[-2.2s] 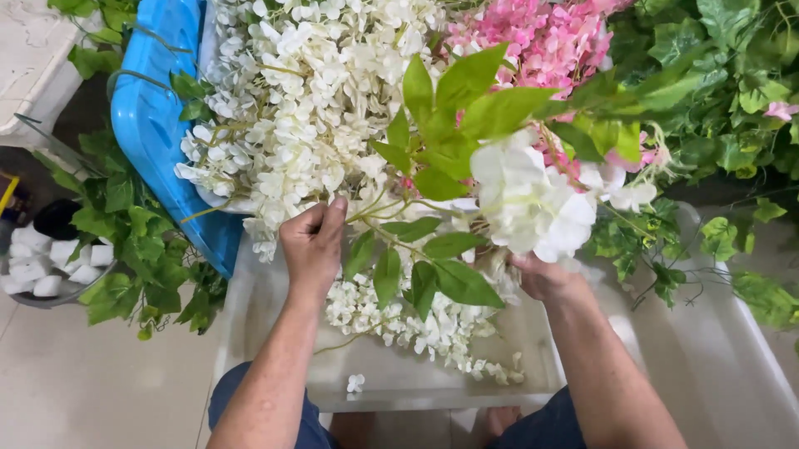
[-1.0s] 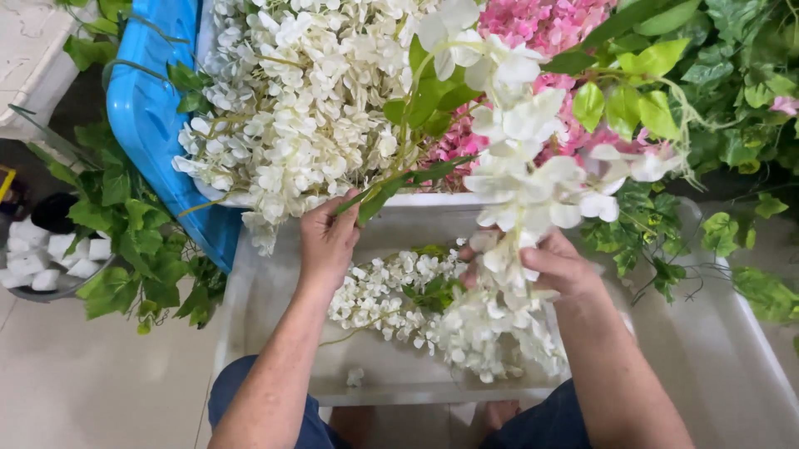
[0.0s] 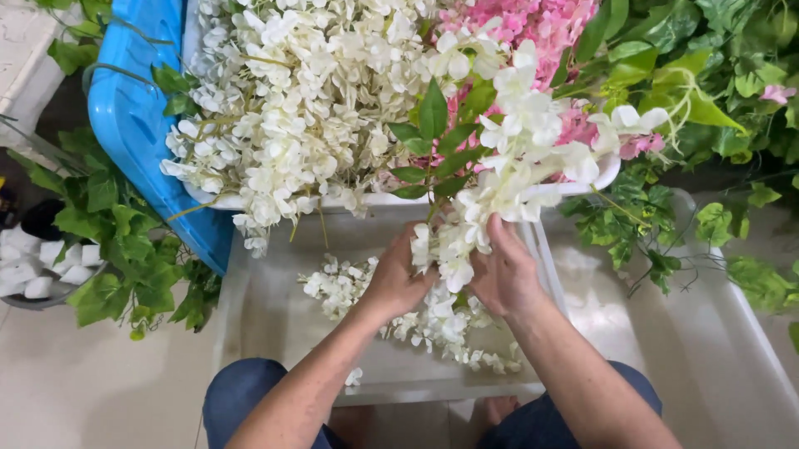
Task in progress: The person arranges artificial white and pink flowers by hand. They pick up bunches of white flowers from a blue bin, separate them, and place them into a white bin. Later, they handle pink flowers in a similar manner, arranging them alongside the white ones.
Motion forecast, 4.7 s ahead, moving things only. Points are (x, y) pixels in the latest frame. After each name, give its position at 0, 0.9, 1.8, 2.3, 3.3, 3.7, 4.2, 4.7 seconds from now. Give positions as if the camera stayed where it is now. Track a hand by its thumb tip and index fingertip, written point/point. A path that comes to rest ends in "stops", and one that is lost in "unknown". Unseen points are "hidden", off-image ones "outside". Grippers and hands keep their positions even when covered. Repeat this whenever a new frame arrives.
white wisteria sprig with green leaves: (493, 193) (414, 221) (445, 237) (425, 259) (404, 239) (411, 237) (438, 257) (438, 257)
left hand: (437, 271)/(435, 229) (428, 247)/(410, 282) (414, 287)/(384, 295) (378, 283)/(384, 262) (363, 271)/(366, 241) (390, 284)/(375, 250) (420, 263)/(414, 229) (413, 227)/(414, 194)
right hand: (491, 199)/(481, 187) (468, 224)/(489, 167) (498, 250)/(475, 206) (482, 270)/(470, 241) (430, 276)/(436, 239) (435, 279)/(440, 250) (425, 253)/(425, 223) (453, 219)/(450, 193)

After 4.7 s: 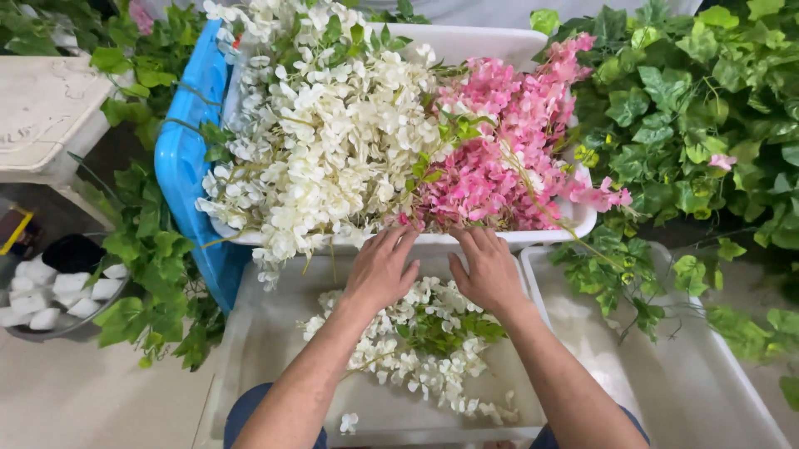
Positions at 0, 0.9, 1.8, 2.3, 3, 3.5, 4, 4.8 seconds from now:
white wisteria sprig with long stem: (502, 147) (500, 146) (500, 132) (393, 180) (461, 165) (430, 199) (409, 205) (456, 223)
left hand: (417, 263)/(418, 235) (421, 248)/(414, 226) (448, 259)/(447, 249) (401, 219)/(424, 209) (464, 285)/(462, 302) (419, 218)/(435, 244) (410, 235)/(423, 238) (467, 281)/(467, 300)
right hand: (453, 257)/(450, 234) (533, 256)/(533, 232) (546, 229)/(542, 222) (436, 296)/(439, 283) (499, 239)/(475, 224) (443, 298)/(447, 293) (426, 314)/(425, 292) (475, 245)/(452, 233)

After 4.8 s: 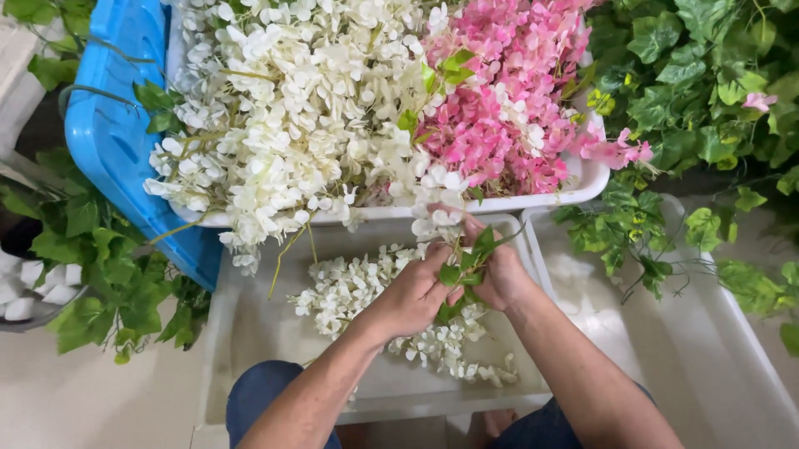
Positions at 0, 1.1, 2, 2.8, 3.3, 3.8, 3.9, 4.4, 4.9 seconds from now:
white wisteria sprig with long stem: (439, 212) (399, 268) (432, 255) (468, 278) (499, 278) (445, 260) (429, 253) (411, 220) (466, 248)
left hand: (457, 270)/(457, 291) (385, 203)/(399, 221) (445, 253)/(448, 295) (445, 337)/(456, 305) (437, 256)/(413, 200) (383, 243)/(391, 234) (356, 233)/(362, 220) (337, 215)/(351, 226) (421, 295)/(428, 284)
right hand: (467, 224)/(440, 208) (421, 327)/(412, 332) (460, 263)/(436, 209) (504, 256)/(493, 262) (556, 286)/(542, 295) (524, 308)/(466, 269) (515, 324)/(461, 302) (501, 266)/(503, 252) (508, 222)/(498, 247)

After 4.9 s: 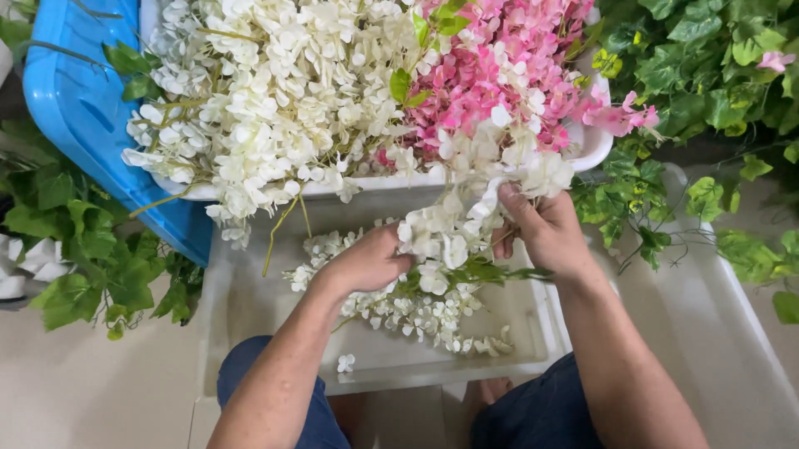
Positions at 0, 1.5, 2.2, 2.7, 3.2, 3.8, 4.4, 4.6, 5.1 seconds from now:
white wisteria sprig with long stem: (462, 218) (444, 191) (441, 235) (428, 225) (408, 248) (405, 259) (432, 267) stops
left hand: (415, 267)/(422, 256) (415, 217)/(418, 234) (403, 270)/(413, 223) (370, 246)/(374, 225) (364, 277)/(367, 263) (383, 305)/(381, 276) (398, 283)/(389, 255) (424, 257)/(419, 232) (473, 176)/(479, 144)
right hand: (506, 190)/(495, 216) (467, 212)/(473, 165) (492, 253)/(480, 225) (507, 233)/(490, 207) (462, 277)/(453, 250) (430, 308)/(439, 269) (415, 298)/(437, 258) (433, 256)/(443, 226) (479, 188)/(486, 155)

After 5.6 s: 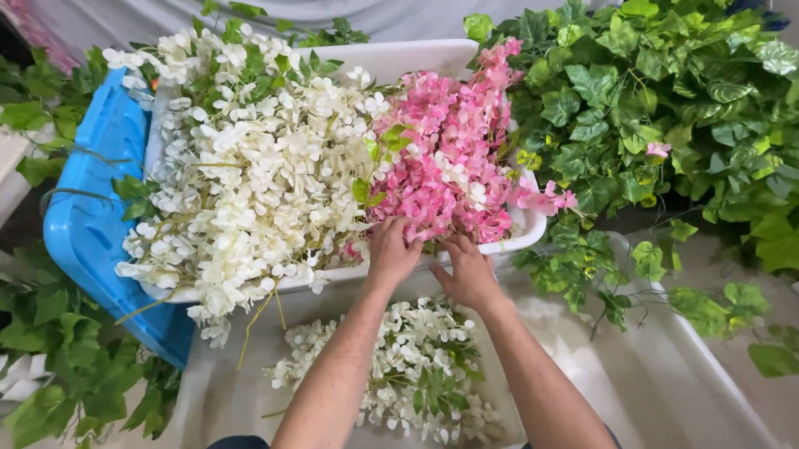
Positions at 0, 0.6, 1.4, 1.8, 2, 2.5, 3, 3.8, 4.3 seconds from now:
pink wisteria sprig: (427, 200) (417, 202) (401, 231) (411, 257) (417, 257) (419, 258) (422, 249) (431, 260) (397, 258)
small white blossom strand: (461, 178) (461, 178) (461, 178) (461, 178) (461, 178) (455, 225) (338, 264) stops
left hand: (420, 242)/(415, 225) (401, 250)/(393, 231) (392, 269)/(395, 278) (420, 334)/(419, 335) (427, 349)/(420, 351) (416, 344)/(414, 351) (423, 347)/(422, 352) (420, 359)/(418, 365) (404, 320)/(406, 324)
right hand: (433, 271)/(440, 247) (435, 237)/(425, 230) (420, 291)/(421, 308) (400, 277)/(400, 264) (419, 260)/(422, 246) (437, 235)/(433, 243) (415, 272)/(399, 247) (439, 241)/(440, 244) (391, 305)/(389, 301)

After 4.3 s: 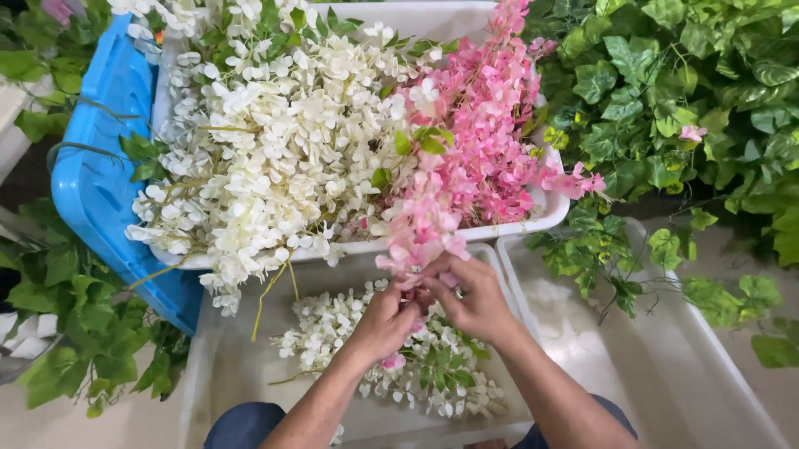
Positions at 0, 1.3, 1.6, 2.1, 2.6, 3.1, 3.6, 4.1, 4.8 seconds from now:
pink wisteria sprig: (422, 237) (406, 251) (418, 253) (439, 286) (444, 281) (438, 271) (479, 296) (433, 273) (468, 279)
left hand: (428, 301)/(429, 305) (403, 307)/(394, 257) (414, 298)/(403, 258) (423, 332)/(434, 314) (409, 325)/(419, 289) (398, 314)/(396, 321) (437, 365)/(418, 376) (395, 266)/(404, 278) (412, 264)/(413, 273)
right hand: (417, 285)/(415, 281) (446, 272)/(437, 275) (447, 255)/(454, 261) (452, 276)/(453, 258) (458, 283)/(476, 286) (434, 298)/(446, 239) (480, 228)/(486, 202) (436, 305)/(438, 299) (445, 282)/(440, 279)

